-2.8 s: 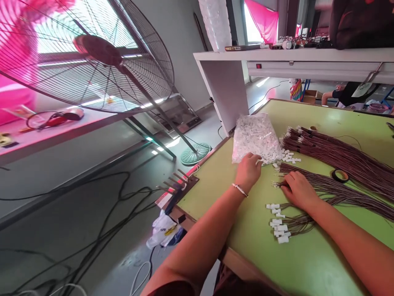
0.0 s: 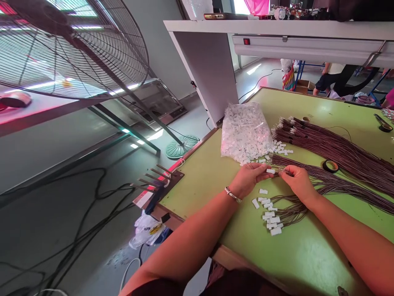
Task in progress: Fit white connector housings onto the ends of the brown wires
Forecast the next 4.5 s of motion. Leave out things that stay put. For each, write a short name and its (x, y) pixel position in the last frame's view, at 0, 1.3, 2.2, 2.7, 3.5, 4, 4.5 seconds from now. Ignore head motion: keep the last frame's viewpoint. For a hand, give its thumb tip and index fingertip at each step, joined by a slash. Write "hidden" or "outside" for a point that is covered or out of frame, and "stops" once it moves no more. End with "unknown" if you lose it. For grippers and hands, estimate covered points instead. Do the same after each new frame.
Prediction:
white connector housing: (271, 171) (272, 180) (262, 186) hidden hidden hidden hidden
brown wire: (279, 171) (279, 177) (272, 194) hidden hidden hidden hidden
left hand: (269, 166)/(270, 169) (276, 184)/(274, 183) (260, 186)/(268, 189) (274, 173)/(272, 171) (274, 174)/(273, 174) (277, 179)/(273, 179) (279, 180)/(274, 181)

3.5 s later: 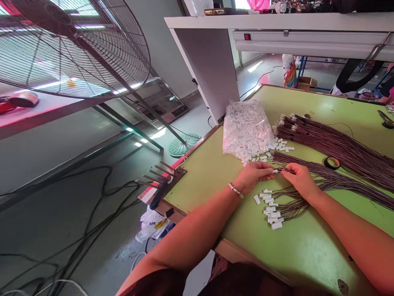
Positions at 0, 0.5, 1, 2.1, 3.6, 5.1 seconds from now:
white connector housing: (275, 171) (276, 173) (279, 176) (278, 175) (268, 184) (268, 184)
brown wire: (281, 170) (281, 171) (283, 173) (282, 174) (274, 181) hidden
left hand: (275, 170)/(273, 171) (278, 175)/(274, 175) (280, 176)/(275, 177) (279, 177)/(273, 176) (262, 193)/(266, 191) (276, 172)/(275, 166)

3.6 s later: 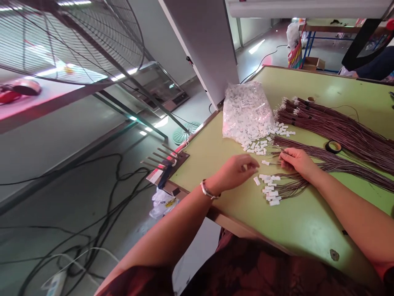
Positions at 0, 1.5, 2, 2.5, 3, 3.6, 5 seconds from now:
white connector housing: hidden (272, 153) (271, 154) (278, 157) (278, 158) (282, 197) hidden
brown wire: (278, 154) (280, 152) (278, 154) (282, 155) (282, 156) (290, 192) hidden
bunch of brown wires with white housings: (280, 189) (280, 189) (280, 189) (280, 189) (280, 189) (289, 210) (282, 200)
left hand: (261, 174)/(265, 172) (275, 155)/(275, 150) (272, 150)/(268, 152) (278, 157)/(275, 157) (280, 158)/(275, 159) (281, 193)/(282, 193) (271, 153)/(269, 153)
right hand: (280, 154)/(280, 161) (281, 154)/(281, 160) (281, 155)/(283, 162) (281, 157)/(285, 163) (282, 158)/(287, 165) (283, 153)/(284, 156) (281, 157)/(285, 162)

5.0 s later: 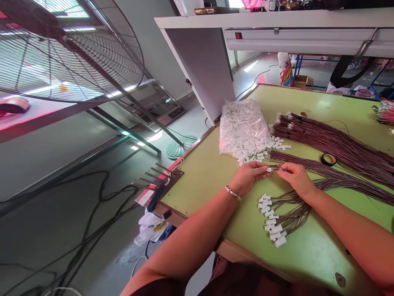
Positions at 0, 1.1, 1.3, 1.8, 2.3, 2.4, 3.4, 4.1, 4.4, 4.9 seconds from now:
white connector housing: (269, 169) (269, 170) (270, 172) (272, 173) stops
left hand: (268, 168)/(266, 168) (270, 167)/(270, 169) (272, 169)/(270, 172) (275, 172)/(272, 175) (276, 173)/(271, 175) (275, 174)/(271, 174) (277, 175)/(272, 174) (279, 175)/(273, 174) (277, 176)/(274, 175) (273, 174)/(275, 174)

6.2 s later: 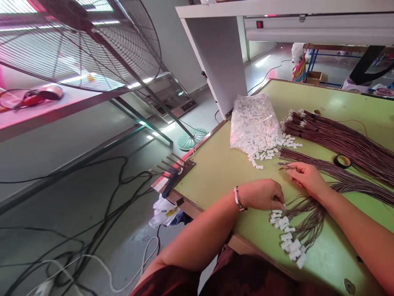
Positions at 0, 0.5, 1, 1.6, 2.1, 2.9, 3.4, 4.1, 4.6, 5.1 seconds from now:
white connector housing: (277, 211) (275, 187) (275, 187) (275, 187) (275, 187) (275, 187) (275, 187) (275, 187) hidden hidden
white connector housing: hidden (265, 166) (280, 169) (280, 169) (281, 173) (281, 170) (282, 169) (282, 171) (282, 204) (274, 184)
brown wire: (289, 204) (285, 187) (285, 187) (285, 187) (285, 187) (285, 187) (285, 187) (285, 187) hidden hidden
brown wire: (284, 167) (284, 169) (287, 170) (287, 170) (286, 173) (286, 170) (287, 169) (287, 169) (292, 197) (283, 185)
bunch of brown wires with white housings: (297, 232) (291, 221) (291, 221) (291, 221) (291, 221) (291, 221) (291, 221) (291, 221) (295, 228) (290, 219)
left hand: (282, 201)/(281, 203) (266, 167)/(269, 169) (281, 169)/(278, 166) (283, 173)/(281, 163) (284, 176)/(282, 159) (284, 173)/(282, 158) (285, 173)/(284, 162) (285, 175)/(283, 156) (281, 200)/(283, 201) (267, 166)/(271, 165)
right hand: (288, 169)/(287, 169) (289, 174)/(290, 175) (292, 173)/(294, 174) (292, 173)/(294, 174) (287, 174)/(289, 177) (287, 172)/(288, 174) (287, 170)/(289, 173) (288, 172)/(289, 175) (292, 163)/(291, 167) (287, 170)/(286, 174)

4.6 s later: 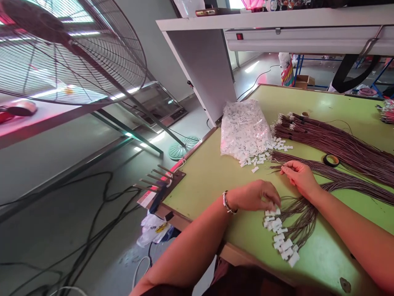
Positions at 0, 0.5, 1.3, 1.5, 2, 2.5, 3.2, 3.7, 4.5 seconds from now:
white connector housing: (275, 209) (267, 189) stops
white connector housing: (255, 169) (258, 168) (268, 172) (268, 172) (272, 173) (272, 175) (274, 176) (274, 178) (273, 185)
brown wire: (286, 200) (276, 189) (276, 189) (276, 189) (276, 189) (276, 189) (276, 189) (276, 189) hidden
brown wire: (278, 168) (276, 171) (276, 172) (277, 173) (277, 173) (278, 174) (277, 175) (278, 176) (278, 183)
bunch of brown wires with white housings: (290, 232) (284, 222) stops
left hand: (273, 204)/(276, 205) (259, 170)/(263, 169) (270, 174)/(269, 169) (269, 174)/(268, 167) (274, 176)/(274, 170) (275, 177)/(273, 173) (276, 177)/(273, 175) (276, 178)/(273, 176) (273, 185)/(272, 185)
right hand: (283, 166)/(282, 170) (279, 173)/(279, 177) (281, 176)/(279, 179) (281, 175)/(280, 179) (278, 176)/(278, 179) (281, 177)/(280, 180) (278, 178)/(278, 181) (278, 179)/(278, 183) (281, 183)/(282, 188)

